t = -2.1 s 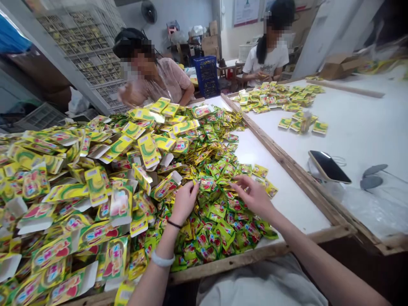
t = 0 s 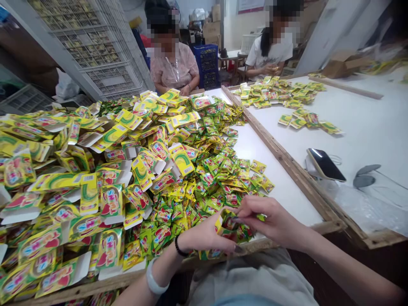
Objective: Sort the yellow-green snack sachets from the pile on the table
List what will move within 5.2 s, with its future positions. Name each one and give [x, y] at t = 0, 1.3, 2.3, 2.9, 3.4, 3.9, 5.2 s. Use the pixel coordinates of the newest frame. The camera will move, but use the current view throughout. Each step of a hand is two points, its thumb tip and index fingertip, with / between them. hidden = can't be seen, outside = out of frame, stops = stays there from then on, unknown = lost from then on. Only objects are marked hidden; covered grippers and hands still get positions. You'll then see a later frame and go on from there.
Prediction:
yellow-green snack box: [224, 225] [306, 133] stops
yellow-green snack box: [182, 159] [182, 159] [182, 159] [181, 157] [194, 165] [231, 213] [310, 111]
small bunch of yellow-green sachets: hidden [257, 184] [223, 200] [242, 195] [257, 187] [248, 186] hidden
left hand: [239, 250]/[239, 224] [192, 189]/[190, 178] [214, 197]/[214, 211] [194, 161]/[179, 151] [201, 172]/[186, 151] [254, 231]/[244, 219] unknown
right hand: [240, 220]/[238, 222] [260, 178]/[260, 179] [231, 197]/[235, 199] [239, 198]/[237, 197] [254, 186]/[252, 186] [247, 191]/[244, 187] [309, 140]/[311, 127]

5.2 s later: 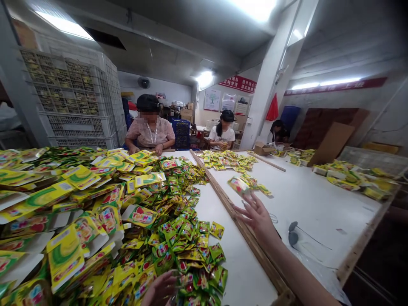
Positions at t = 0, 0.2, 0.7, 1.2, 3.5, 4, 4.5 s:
right hand: [243, 209]/[245, 197] [212, 247]/[210, 231] [187, 196]/[185, 192] outside unknown

